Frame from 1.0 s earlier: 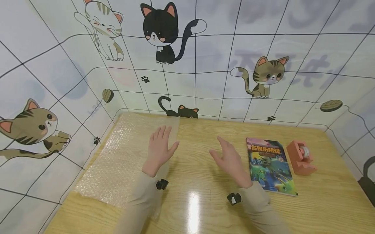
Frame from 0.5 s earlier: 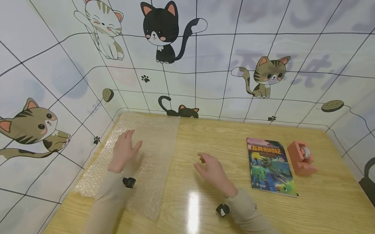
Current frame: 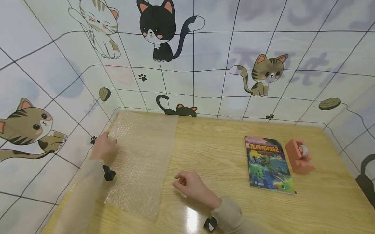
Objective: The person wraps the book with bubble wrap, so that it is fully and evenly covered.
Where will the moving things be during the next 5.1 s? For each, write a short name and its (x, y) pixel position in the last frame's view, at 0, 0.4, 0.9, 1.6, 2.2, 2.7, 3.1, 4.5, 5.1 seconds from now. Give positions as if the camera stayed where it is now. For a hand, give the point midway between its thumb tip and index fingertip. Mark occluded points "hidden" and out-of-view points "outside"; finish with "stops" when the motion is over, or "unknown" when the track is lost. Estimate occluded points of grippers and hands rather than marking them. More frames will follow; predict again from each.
clear bubble wrap sheet: (134, 159) (135, 158) (136, 159) (143, 157) (155, 160) (167, 164) (178, 167) (203, 169) (205, 169)
left hand: (113, 136) (109, 138) (109, 139) (113, 141) (121, 149) (131, 158) (140, 163) (164, 171) (167, 173)
right hand: (176, 182) (164, 196) (162, 196) (181, 186) (202, 179) (218, 175) (230, 173) (260, 173) (263, 174)

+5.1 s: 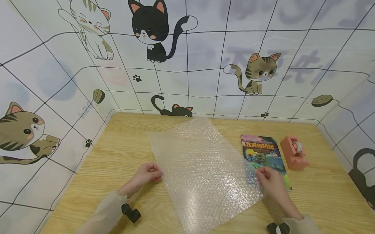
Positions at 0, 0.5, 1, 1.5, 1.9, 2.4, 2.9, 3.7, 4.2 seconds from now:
left hand: (164, 174) (162, 164) (187, 148) (220, 144) (238, 144) (248, 147) (253, 148) (253, 140) (256, 143)
right hand: (259, 172) (268, 169) (281, 170) (288, 172) stops

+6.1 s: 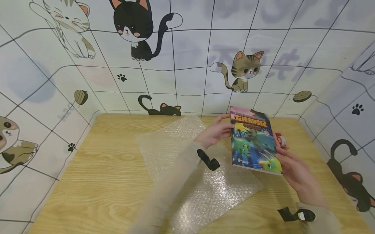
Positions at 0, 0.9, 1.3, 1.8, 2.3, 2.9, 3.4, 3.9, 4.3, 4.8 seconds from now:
colorful illustrated book: (254, 139) (217, 137) (200, 142) (190, 153) (189, 158) (187, 161) (187, 161) (192, 160) stops
left hand: (236, 121) (199, 121) (182, 129) (173, 142) (174, 147) (174, 152) (175, 159) (180, 157) stops
right hand: (280, 152) (240, 146) (221, 150) (212, 159) (209, 165) (208, 167) (207, 168) (212, 167) (214, 167) (203, 187)

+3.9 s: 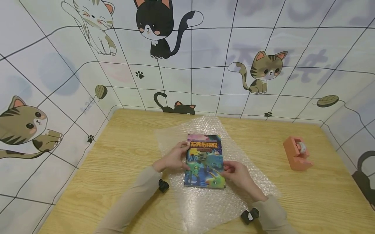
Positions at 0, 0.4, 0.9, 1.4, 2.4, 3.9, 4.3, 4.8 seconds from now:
clear bubble wrap sheet: (209, 190) (209, 190) (209, 190) (209, 190) (211, 180) (209, 171) stops
right hand: (225, 169) (226, 169) (215, 188) (198, 225) (207, 206) (204, 155) stops

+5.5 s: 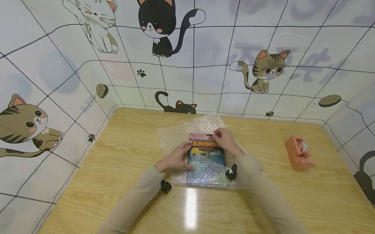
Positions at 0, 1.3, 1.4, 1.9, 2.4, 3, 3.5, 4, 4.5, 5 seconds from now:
right hand: (216, 135) (222, 125) (222, 126) (221, 140) (222, 144) (223, 146) (225, 146) (249, 154) (266, 173) (275, 186)

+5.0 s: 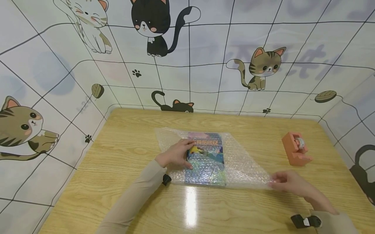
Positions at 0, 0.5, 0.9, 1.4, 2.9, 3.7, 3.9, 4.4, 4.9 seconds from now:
clear bubble wrap sheet: (207, 160) (207, 160) (198, 159) stops
right hand: (272, 183) (267, 172) (237, 157) (214, 155) (203, 164) (208, 169) (213, 164) stops

